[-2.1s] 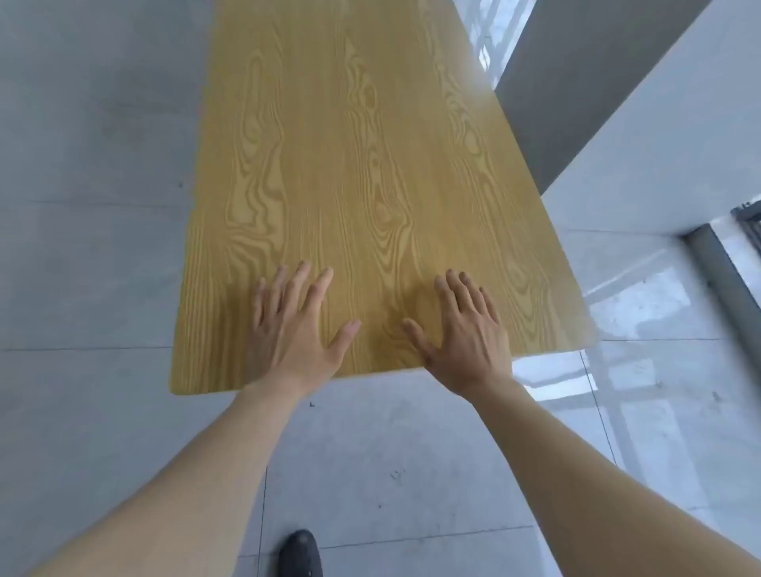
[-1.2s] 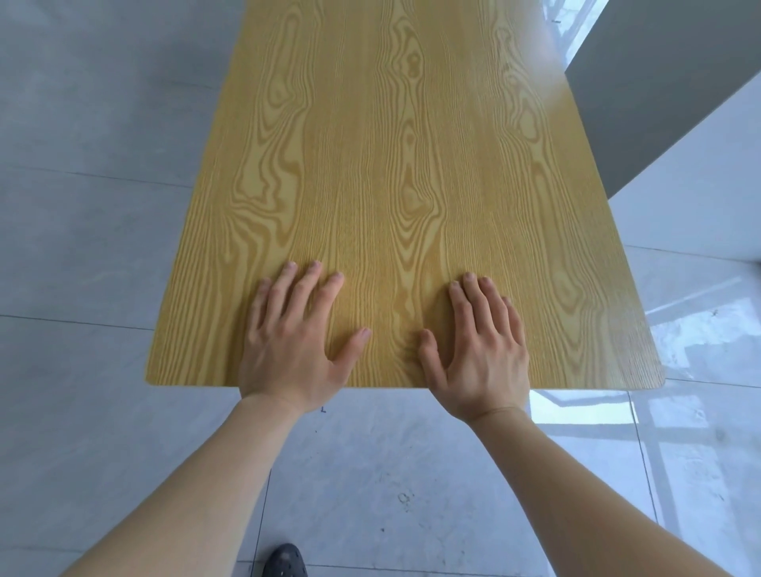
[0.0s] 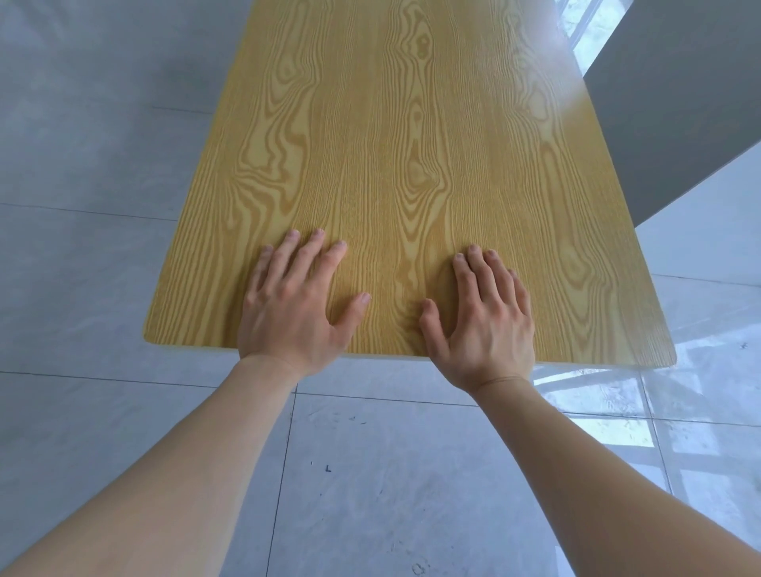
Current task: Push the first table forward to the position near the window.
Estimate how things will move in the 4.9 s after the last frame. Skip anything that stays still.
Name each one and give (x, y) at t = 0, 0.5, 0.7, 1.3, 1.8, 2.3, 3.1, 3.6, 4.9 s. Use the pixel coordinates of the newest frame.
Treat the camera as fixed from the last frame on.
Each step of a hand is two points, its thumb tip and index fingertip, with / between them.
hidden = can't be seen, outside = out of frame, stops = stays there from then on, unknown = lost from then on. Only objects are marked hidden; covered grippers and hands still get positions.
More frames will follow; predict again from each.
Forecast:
yellow wood-grain table: (410, 131) (406, 108) (404, 107) (406, 89) (468, 127) (468, 127) (468, 127) hidden hidden
left hand: (362, 291)/(338, 243) (356, 262)/(333, 220) (357, 262)/(333, 220) (359, 267)/(334, 222) (138, 57)/(144, 60) outside outside outside outside
right hand: (431, 299)/(468, 259) (423, 275)/(461, 236) (424, 274)/(461, 236) (420, 277)/(459, 239) (254, 129)/(301, 100) outside outside outside outside

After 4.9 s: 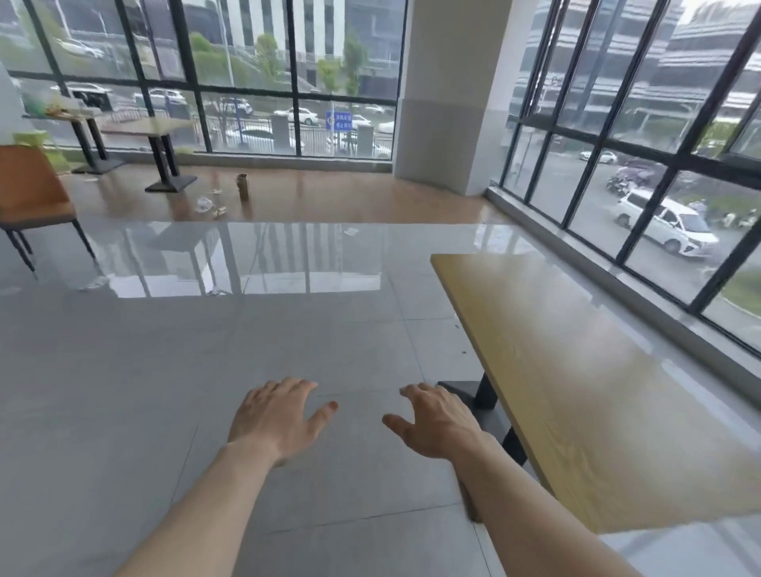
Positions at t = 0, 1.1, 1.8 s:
left hand: (332, 401)/(315, 379) (383, 192)/(378, 194) (472, 184)/(474, 187)
right hand: (384, 413)/(402, 385) (404, 200)/(411, 203) (484, 196)/(492, 203)

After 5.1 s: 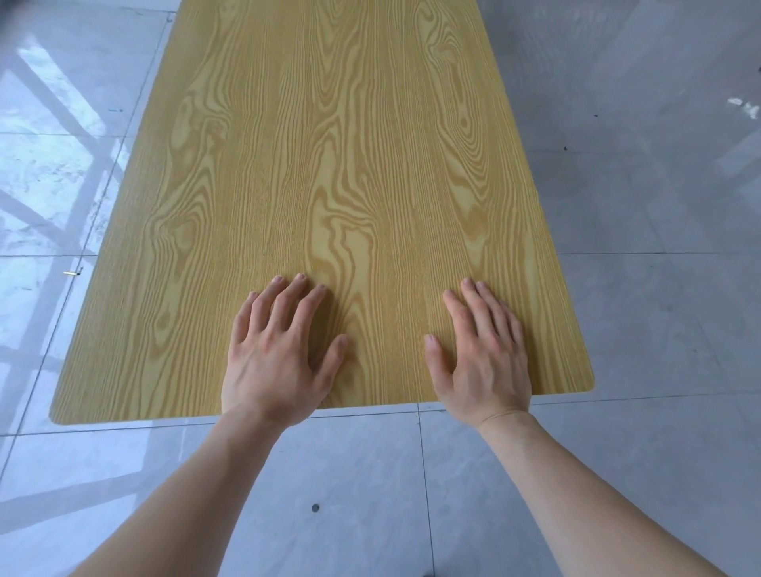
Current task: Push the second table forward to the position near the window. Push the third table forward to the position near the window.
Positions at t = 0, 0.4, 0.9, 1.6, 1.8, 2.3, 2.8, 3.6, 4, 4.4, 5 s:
yellow wood-grain table: (331, 161) (339, 160) (329, 132) (314, 105) (314, 105) (314, 105) (314, 105) (314, 105) (314, 105) (313, 95) (326, 61)
left hand: (339, 335)/(316, 291) (339, 336)/(316, 290) (350, 330)/(318, 297) (682, 199)/(618, 175) outside/(755, 127) outside outside outside outside outside outside
right hand: (436, 332)/(456, 293) (435, 333)/(456, 293) (434, 334)/(451, 294) (743, 216)/(728, 203) outside outside outside outside outside outside outside

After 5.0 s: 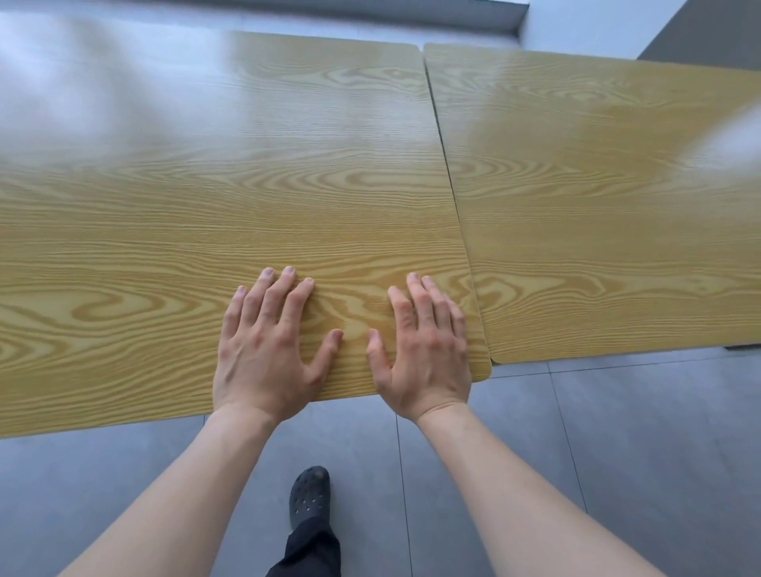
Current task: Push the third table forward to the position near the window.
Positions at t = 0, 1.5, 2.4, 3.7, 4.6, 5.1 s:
yellow wood-grain table: (178, 208) (159, 87) (216, 157) (218, 196) (189, 214) (189, 214)
left hand: (334, 331)/(305, 284) (319, 38)/(294, 35) (320, 29)/(298, 52) (335, 40)/(313, 58) (342, 55)/(322, 55) (350, 218)/(330, 194)
right hand: (376, 329)/(399, 290) (368, 60)/(376, 57) (340, 31)/(356, 49) (357, 40)/(372, 56) (377, 83)/(388, 60) (373, 223)/(387, 198)

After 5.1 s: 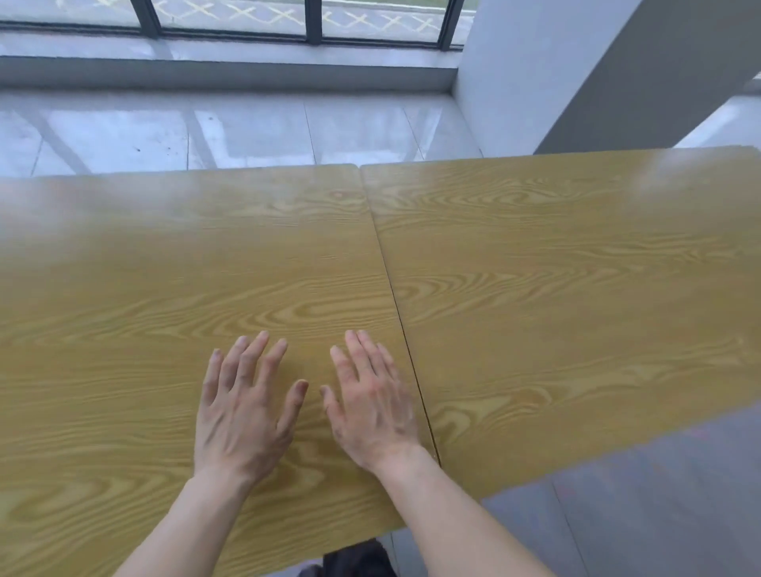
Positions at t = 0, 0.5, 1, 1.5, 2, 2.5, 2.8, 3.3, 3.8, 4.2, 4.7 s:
yellow wood-grain table: (149, 345) (159, 322) (141, 325) (144, 328) (109, 352) (109, 352) (109, 352) (109, 352) (109, 352) (109, 352) hidden
left hand: (301, 386)/(281, 350) (310, 441)/(285, 388) (320, 445)/(285, 390) (321, 445)/(286, 390) (323, 451)/(289, 395) (316, 443)/(297, 421) (295, 459)/(276, 382) (293, 413)/(255, 339) (722, 318)/(592, 237) outside outside
right hand: (325, 384)/(338, 345) (329, 429)/(338, 379) (335, 429)/(339, 381) (339, 430)/(339, 381) (338, 433)/(340, 385) (360, 440)/(366, 402) (360, 425)/(372, 372) (417, 398)/(431, 341) outside outside outside

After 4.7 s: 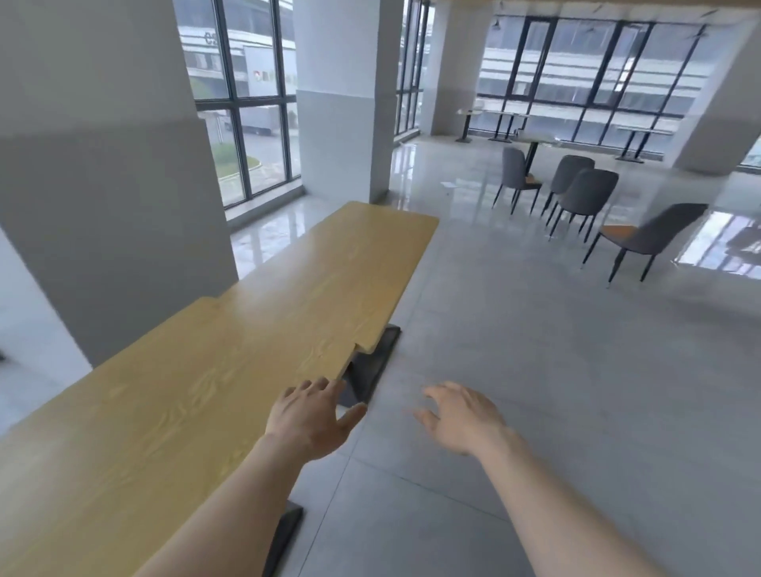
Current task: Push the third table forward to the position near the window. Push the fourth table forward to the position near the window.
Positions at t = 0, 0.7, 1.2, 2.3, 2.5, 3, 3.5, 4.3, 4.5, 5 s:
yellow wood-grain table: (339, 264) (339, 264) (339, 264) (345, 273) (344, 276) (335, 276) (337, 275) (340, 264) (340, 264) (332, 289)
left hand: (366, 403)/(346, 381) (455, 292)/(438, 289) (431, 262)/(415, 266) (373, 312)/(354, 314) (372, 313)/(353, 314) (360, 310)/(341, 311) (360, 308)/(341, 309) (300, 265)/(280, 269) (278, 260)/(259, 264) (247, 272)/(229, 273)
right hand: (416, 407)/(428, 394) (479, 292)/(484, 292) (451, 261)/(452, 262) (377, 301)/(367, 295) (377, 302)/(367, 295) (366, 299)/(358, 291) (366, 299)/(358, 292) (313, 256)/(307, 254) (298, 252)/(292, 250) (259, 261)/(257, 257)

